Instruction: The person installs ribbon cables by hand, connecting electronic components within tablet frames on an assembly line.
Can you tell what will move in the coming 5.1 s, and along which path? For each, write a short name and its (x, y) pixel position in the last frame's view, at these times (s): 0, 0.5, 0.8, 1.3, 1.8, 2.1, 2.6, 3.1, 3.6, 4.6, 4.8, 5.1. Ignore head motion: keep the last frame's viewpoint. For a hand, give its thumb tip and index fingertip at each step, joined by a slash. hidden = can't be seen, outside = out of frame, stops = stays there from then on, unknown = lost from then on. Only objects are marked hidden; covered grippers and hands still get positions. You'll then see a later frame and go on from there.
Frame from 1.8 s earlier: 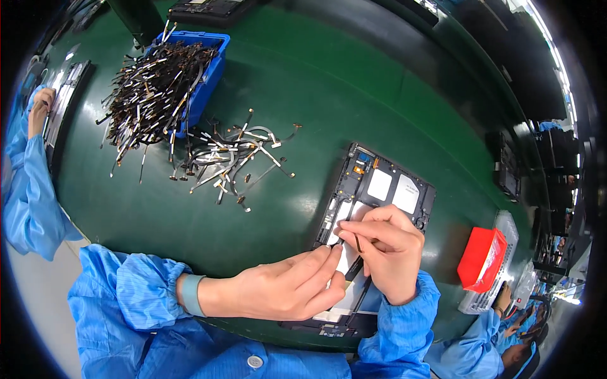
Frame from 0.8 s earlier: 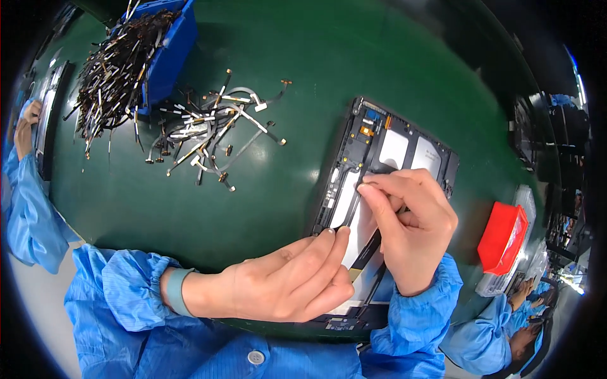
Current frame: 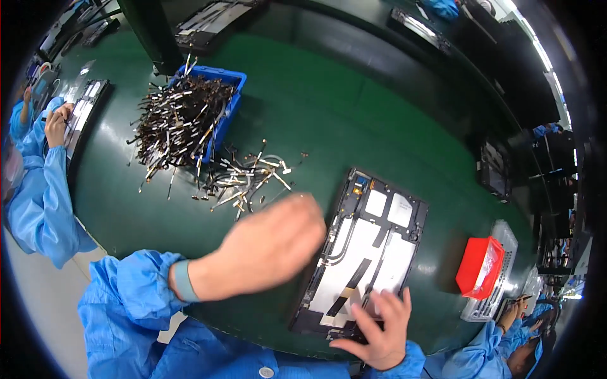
open black tablet frame: (362, 256) (387, 194) (391, 87) (290, 7) stops
open black tablet frame: (494, 170) (494, 170) (494, 170) (494, 170) (494, 170) (494, 170) (494, 170) (494, 170) (494, 170) (445, 123) (455, 120) (395, 202)
thin black ribbon cable: hidden (269, 181) (281, 178) (327, 205) (366, 228) (360, 224) (362, 237) (382, 238) (367, 234) (375, 244) (385, 234) (320, 234)
left hand: (300, 235)/(314, 222) (278, 150)/(278, 146) (285, 142)/(285, 140) (352, 183)/(357, 170) (341, 248)/(352, 231) (338, 248)/(348, 238) (333, 252)/(355, 238) (336, 253)/(363, 240) (326, 252)/(352, 239) (340, 269)/(361, 254) (349, 256)/(367, 243) (307, 249)/(320, 239)
right hand: (340, 336)/(354, 303) (351, 251)/(376, 215) (365, 134)/(385, 98) (341, 195)/(345, 172) (370, 225)/(363, 218) (362, 239)/(368, 225) (364, 243)/(370, 232) (411, 247)/(416, 241) (487, 259)/(490, 256) (477, 146)/(480, 156) (495, 137)/(492, 136) (449, 171)/(442, 155)

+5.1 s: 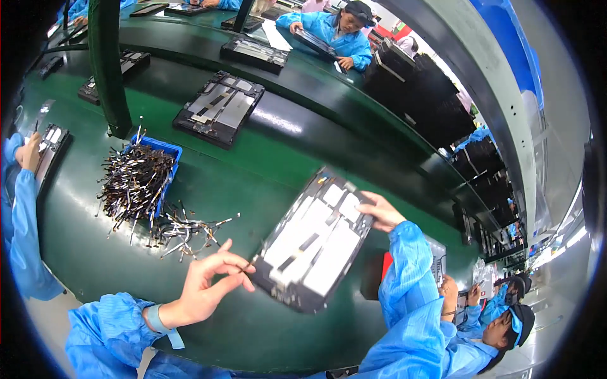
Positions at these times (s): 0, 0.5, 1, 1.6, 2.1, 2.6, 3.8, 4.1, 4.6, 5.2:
open black tablet frame: (313, 240) (295, 274) (288, 279) (295, 279) stops
thin black ribbon cable: (249, 265) (285, 292) (280, 318) (334, 282) (308, 284) (274, 278) (275, 278) (275, 278) (275, 273) (275, 271)
left hand: (241, 277)/(250, 269) (260, 313)/(269, 306) (260, 340)/(271, 332) (251, 306)/(245, 265) (247, 300)/(247, 270) (239, 297)/(247, 286) (255, 315)/(254, 310) (271, 315)/(267, 312) (272, 308)/(262, 307) (269, 307)/(263, 307)
right hand: (357, 207)/(351, 196) (314, 303)/(347, 261) (285, 353)/(310, 313) (334, 288)/(334, 281) (310, 284)/(313, 278) (268, 281)/(271, 276) (283, 274)/(281, 264) (283, 270)/(283, 260) (280, 261)/(282, 253) (281, 259)/(283, 254)

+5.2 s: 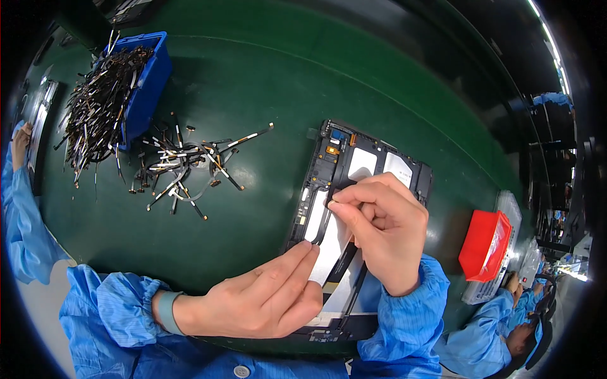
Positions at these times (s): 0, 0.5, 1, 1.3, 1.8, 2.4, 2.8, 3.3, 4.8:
open black tablet frame: (353, 232) (353, 232) (353, 232) (356, 236) (384, 201) (401, 42) outside stops
thin black ribbon cable: (323, 226) (322, 227) (330, 222) (328, 218) (357, 170) hidden hidden hidden hidden
small loose pile of ribbon cables: (180, 163) (180, 163) (180, 163) (180, 163) (180, 163) (180, 163) (234, 192) (247, 205) (289, 216)
left hand: (304, 283)/(294, 287) (307, 284)/(294, 287) (309, 287)/(303, 281) (298, 302)/(314, 275) (286, 296)/(298, 225) (260, 261)/(255, 195) (229, 223)/(219, 156) (238, 267)/(235, 227) (326, 235)/(328, 225)
right hand: (335, 206)/(340, 197) (334, 206)/(341, 196) (348, 248)/(342, 211) (403, 252)/(425, 213) (434, 260)/(462, 209) (426, 63)/(443, 51) (281, 161)/(267, 141) (331, 190)/(340, 150) (340, 227)/(333, 221)

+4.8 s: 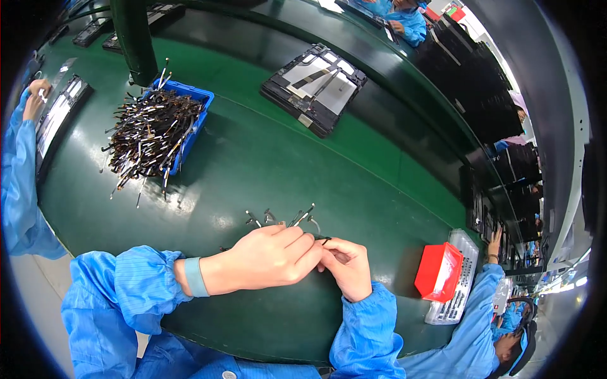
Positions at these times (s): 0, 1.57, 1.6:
small loose pile of ribbon cables: (283, 237) (278, 252) (279, 253)
left hand: (306, 254)/(307, 246) (265, 273)/(268, 251) (265, 272)/(267, 250)
right hand: (315, 252)/(310, 248) (301, 244)/(299, 234) (301, 244)/(300, 234)

